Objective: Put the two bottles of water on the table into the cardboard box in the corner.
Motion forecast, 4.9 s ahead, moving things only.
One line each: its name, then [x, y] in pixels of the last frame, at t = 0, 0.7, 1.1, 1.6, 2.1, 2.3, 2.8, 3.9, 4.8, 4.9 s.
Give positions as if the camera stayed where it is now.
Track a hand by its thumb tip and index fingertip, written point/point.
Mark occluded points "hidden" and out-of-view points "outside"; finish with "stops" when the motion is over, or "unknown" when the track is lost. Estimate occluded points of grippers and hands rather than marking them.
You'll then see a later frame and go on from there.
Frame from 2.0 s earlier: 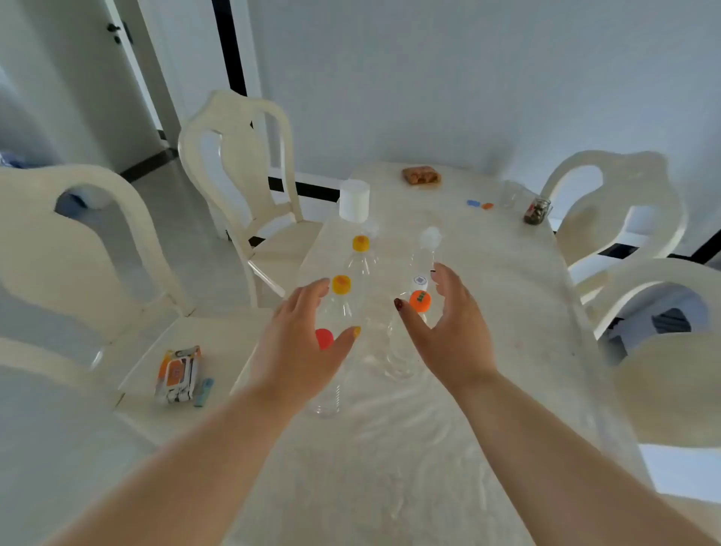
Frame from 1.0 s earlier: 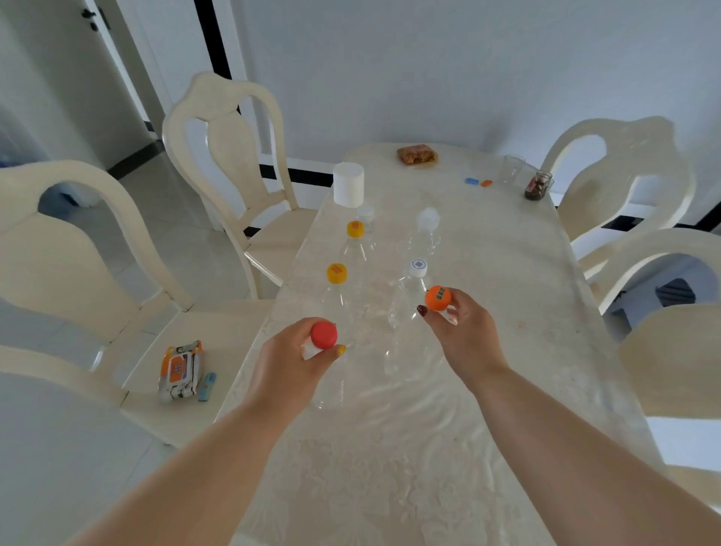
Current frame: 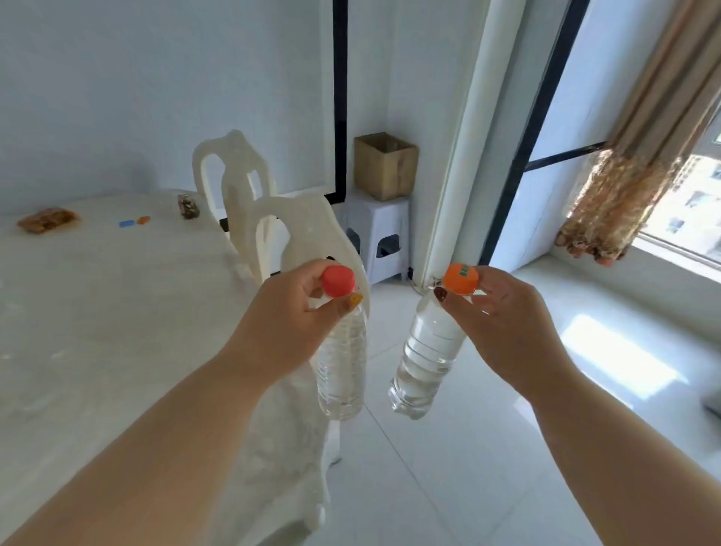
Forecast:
red-capped water bottle: [340, 355] [504, 188] [478, 135] [441, 103] [398, 93] [387, 107] [373, 134] [370, 136] hidden hidden
orange-capped water bottle: [428, 349] [544, 194] [507, 138] [459, 101] [410, 94] [398, 107] [384, 137] [382, 135] hidden hidden
left hand: [359, 293]/[354, 284] [505, 165]/[497, 165] [477, 122]/[472, 120] [436, 94]/[430, 91] [398, 87]/[394, 86] [387, 103]/[384, 102] [374, 138]/[372, 136] [369, 128]/[363, 123] [398, 75]/[391, 47] [404, 77]/[395, 49]
right hand: [439, 291]/[441, 283] [544, 169]/[547, 167] [504, 121]/[507, 118] [453, 90]/[453, 89] [407, 85]/[407, 85] [395, 101]/[396, 103] [382, 137]/[381, 133] [381, 128]/[380, 123] [420, 59]/[413, 43] [424, 60]/[420, 43]

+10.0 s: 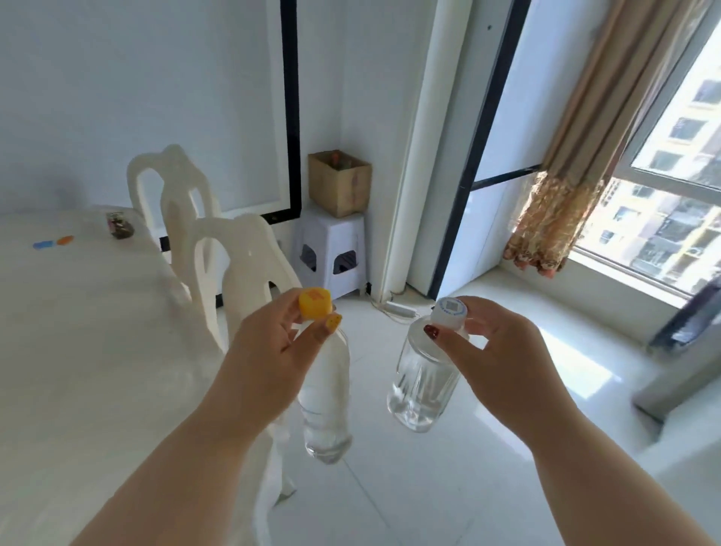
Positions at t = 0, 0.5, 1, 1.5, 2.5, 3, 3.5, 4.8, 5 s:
yellow-capped water bottle: [324, 385] [463, 249] [440, 168] [402, 123] [335, 148] [332, 165] [332, 168] [335, 160] [335, 160]
water bottle with printed white cap: [427, 369] [517, 245] [471, 166] [422, 120] [346, 154] [342, 176] [343, 179] [347, 171] [347, 171]
left hand: [335, 313]/[333, 319] [473, 209]/[461, 216] [441, 147]/[436, 152] [398, 111]/[392, 115] [337, 146]/[335, 145] [331, 165]/[329, 164] [330, 168]/[329, 168] [333, 108]/[319, 93] [339, 106]/[326, 86]
right hand: [431, 330]/[431, 311] [518, 218]/[517, 212] [466, 153]/[471, 147] [414, 117]/[418, 110] [344, 151]/[344, 152] [343, 171]/[343, 174] [344, 176]/[345, 176] [349, 104]/[347, 90] [354, 103]/[352, 86]

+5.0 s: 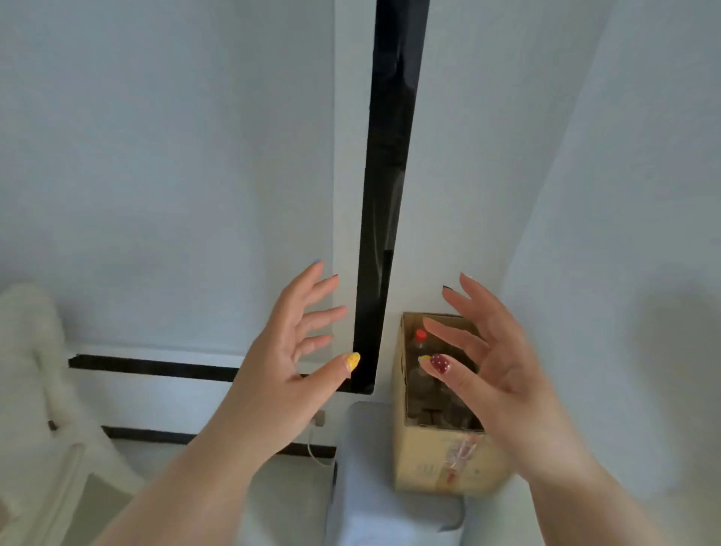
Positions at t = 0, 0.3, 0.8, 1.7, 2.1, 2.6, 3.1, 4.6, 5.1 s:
left hand: [351, 359]/[325, 262] outside unknown
right hand: [437, 365]/[464, 280] outside/[376, 520] unknown

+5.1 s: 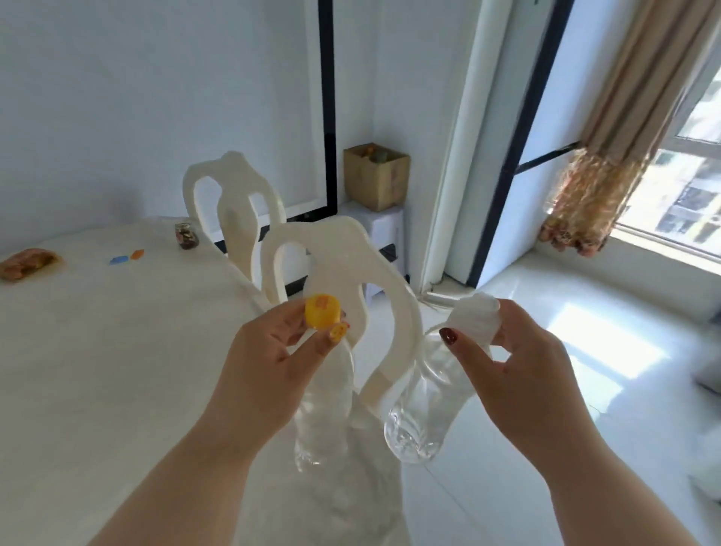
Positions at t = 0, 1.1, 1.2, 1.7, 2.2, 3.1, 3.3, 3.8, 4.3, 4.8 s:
yellow-capped water bottle: [323, 391] [576, 191] [558, 176] [485, 128] [415, 108] [381, 159] stops
water bottle with wide translucent cap: [435, 385] [622, 198] [599, 181] [503, 128] [429, 107] [391, 159] [391, 164] [392, 169] [394, 159] [394, 159]
left hand: [345, 329]/[344, 326] [589, 165]/[578, 167] [567, 154]/[561, 156] [486, 113]/[479, 116] [416, 94]/[411, 97] [383, 156]/[380, 156] [382, 163]/[380, 164] [383, 166]/[380, 164] [377, 139]/[368, 132] [379, 95]/[368, 78]
right hand: [452, 337]/[459, 321] [632, 167]/[632, 164] [607, 154]/[607, 152] [502, 110]/[498, 109] [427, 95]/[428, 94] [387, 156]/[390, 155] [389, 160]/[392, 160] [393, 167]/[390, 166] [386, 138]/[386, 134] [396, 80]/[395, 72]

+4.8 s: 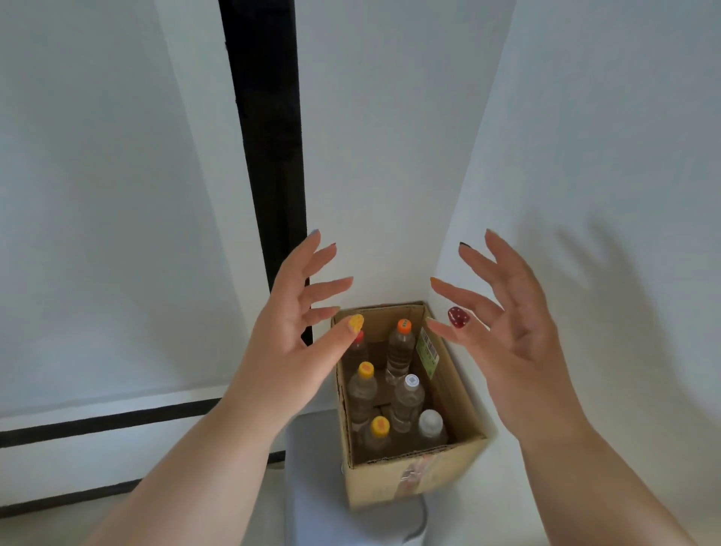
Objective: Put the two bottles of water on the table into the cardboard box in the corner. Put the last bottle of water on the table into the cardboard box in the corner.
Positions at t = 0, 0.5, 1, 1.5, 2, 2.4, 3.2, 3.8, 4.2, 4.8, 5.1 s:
left hand: [359, 323]/[329, 234] outside unknown
right hand: [458, 311]/[491, 232] outside/[500, 455] unknown

